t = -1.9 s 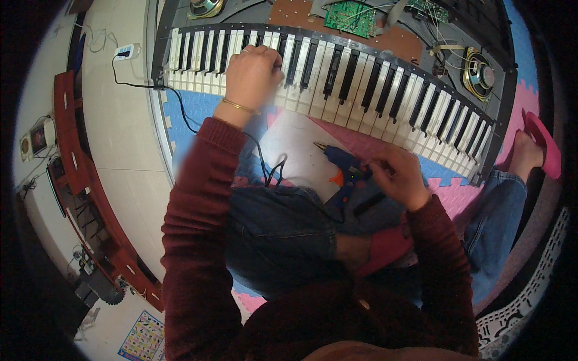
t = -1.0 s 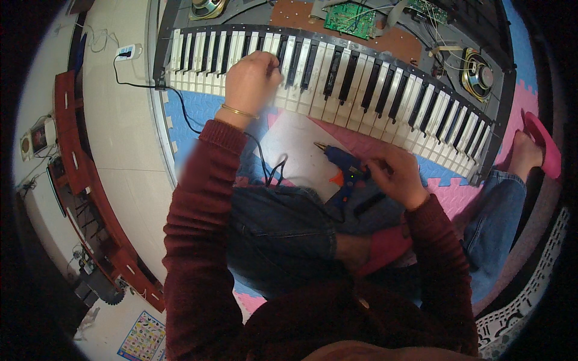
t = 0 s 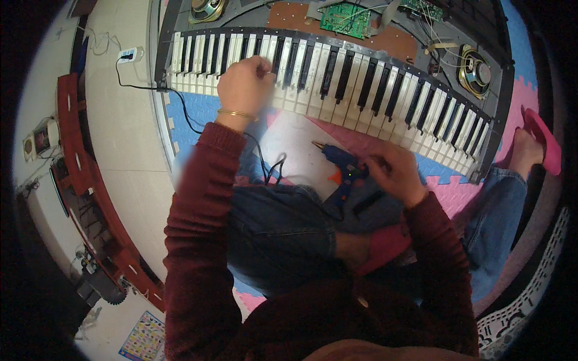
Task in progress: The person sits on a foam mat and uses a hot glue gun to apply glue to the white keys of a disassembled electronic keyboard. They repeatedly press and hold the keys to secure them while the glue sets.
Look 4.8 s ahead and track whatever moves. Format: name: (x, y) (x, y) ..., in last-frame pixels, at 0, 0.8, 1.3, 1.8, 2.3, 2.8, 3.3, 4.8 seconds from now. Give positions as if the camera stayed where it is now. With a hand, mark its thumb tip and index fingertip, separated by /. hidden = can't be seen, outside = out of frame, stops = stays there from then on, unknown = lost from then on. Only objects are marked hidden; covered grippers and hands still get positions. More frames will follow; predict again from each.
left hand: (269, 72)/(263, 66) (251, 86)/(272, 75) (268, 80)/(276, 67) (295, 97)/(288, 73) (284, 77)/(276, 69) (288, 81)/(274, 68) stops
right hand: (368, 160)/(369, 154) (325, 93)/(322, 91) (305, 71)/(304, 70) (296, 68)/(300, 63) (289, 69)/(293, 60) (287, 72)/(288, 62) stops

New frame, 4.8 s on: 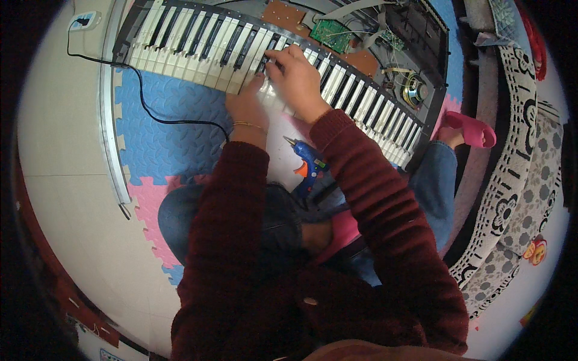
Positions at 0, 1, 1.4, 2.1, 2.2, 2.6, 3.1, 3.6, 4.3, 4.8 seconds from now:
left hand: (263, 75)/(244, 62) (261, 76)/(243, 63) (260, 70)/(243, 60) (260, 72)/(245, 63) (255, 69)/(246, 63) (250, 66)/(241, 67) (248, 67)/(248, 69) (255, 72)/(246, 66) (248, 71)/(239, 66) (243, 65)/(242, 66)
right hand: (270, 66)/(268, 55) (268, 67)/(267, 55) (268, 66)/(267, 55) (317, 97)/(320, 81) (340, 116)/(342, 105) (323, 195)/(326, 187) (325, 229)/(326, 220) (325, 230)/(321, 221) (330, 219)/(332, 212) (327, 213)/(332, 210)

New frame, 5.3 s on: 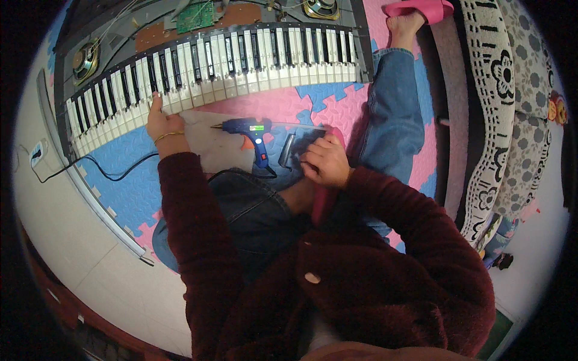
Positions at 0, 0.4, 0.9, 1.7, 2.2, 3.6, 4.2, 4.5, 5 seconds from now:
left hand: (155, 93)/(160, 91) (154, 94)/(159, 92) (153, 94)/(158, 92) (154, 94)/(158, 93) (155, 93)/(162, 92) (159, 91)/(166, 95) (166, 88)/(167, 93) stops

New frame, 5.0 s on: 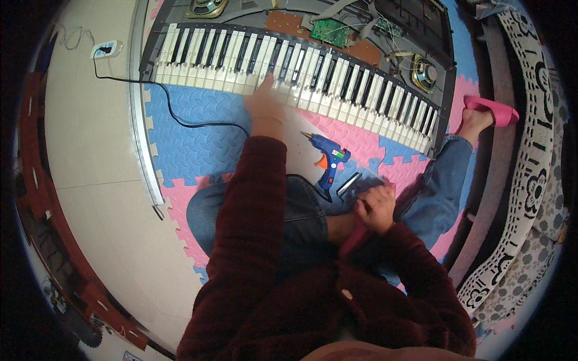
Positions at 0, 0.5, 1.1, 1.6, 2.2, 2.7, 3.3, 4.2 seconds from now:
left hand: (269, 74)/(262, 74) (268, 74)/(262, 77) (272, 76)/(261, 75) (274, 76)/(261, 79) (276, 76)/(255, 75) (274, 89)/(262, 75) (258, 74)/(262, 79) (255, 71)/(259, 74)

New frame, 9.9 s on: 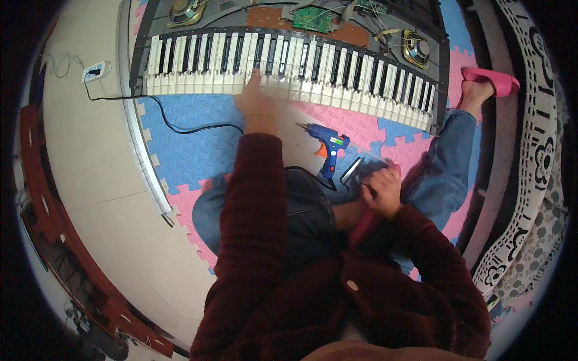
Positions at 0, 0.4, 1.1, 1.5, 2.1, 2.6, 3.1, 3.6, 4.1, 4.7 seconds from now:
blue hot glue gun: (329, 138) (329, 138) (329, 138) (329, 138) (328, 137) (360, 135) (375, 79) (370, 68) stops
right hand: (364, 186)/(365, 183) (363, 187)/(365, 184) (362, 188)/(365, 184) (361, 188)/(364, 183) (320, 163)/(335, 155) (343, 157)/(348, 139) (364, 88)/(362, 87) (360, 75)/(358, 77) stops

